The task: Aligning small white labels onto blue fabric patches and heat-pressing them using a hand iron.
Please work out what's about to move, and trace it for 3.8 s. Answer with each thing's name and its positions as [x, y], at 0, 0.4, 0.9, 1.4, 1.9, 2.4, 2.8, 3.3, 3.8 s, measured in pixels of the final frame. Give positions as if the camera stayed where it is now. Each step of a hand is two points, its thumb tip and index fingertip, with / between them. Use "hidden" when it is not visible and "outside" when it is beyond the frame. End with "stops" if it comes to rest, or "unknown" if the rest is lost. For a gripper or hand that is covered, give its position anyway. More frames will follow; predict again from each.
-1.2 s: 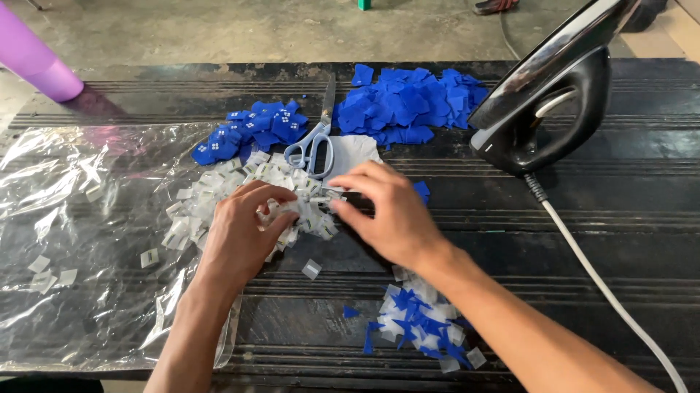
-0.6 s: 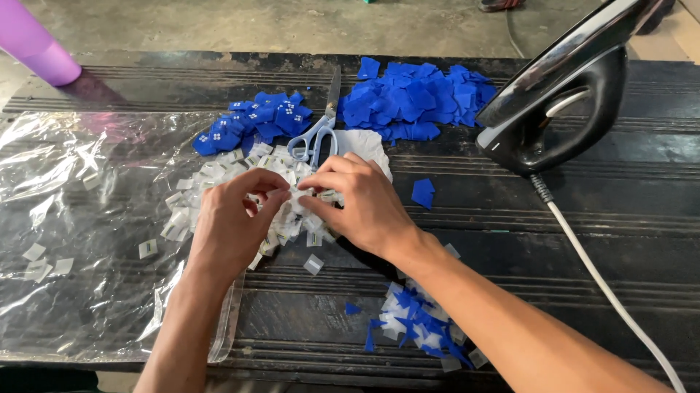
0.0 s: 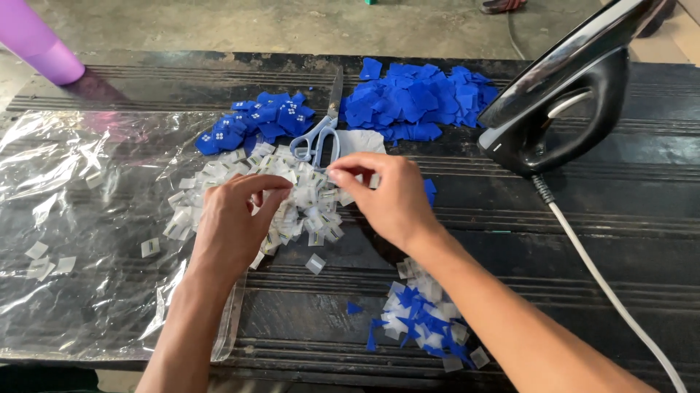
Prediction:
small translucent white label: [328, 175] [406, 172] [455, 180] [446, 173] [445, 177] [446, 174] [439, 179] stops
left hand: [283, 190]/[291, 188] [286, 188]/[290, 184] [281, 169]/[290, 161] [435, 173]/[443, 164] [434, 174]/[440, 166] [428, 168]/[433, 164] [431, 195]/[427, 194] stops
right hand: [334, 173]/[330, 170] [409, 170]/[407, 162] [453, 180]/[453, 168] [444, 178]/[445, 165] [441, 188]/[446, 165] [447, 185]/[447, 172] [441, 189]/[440, 171] [436, 190]/[437, 169] [435, 187]/[436, 166]

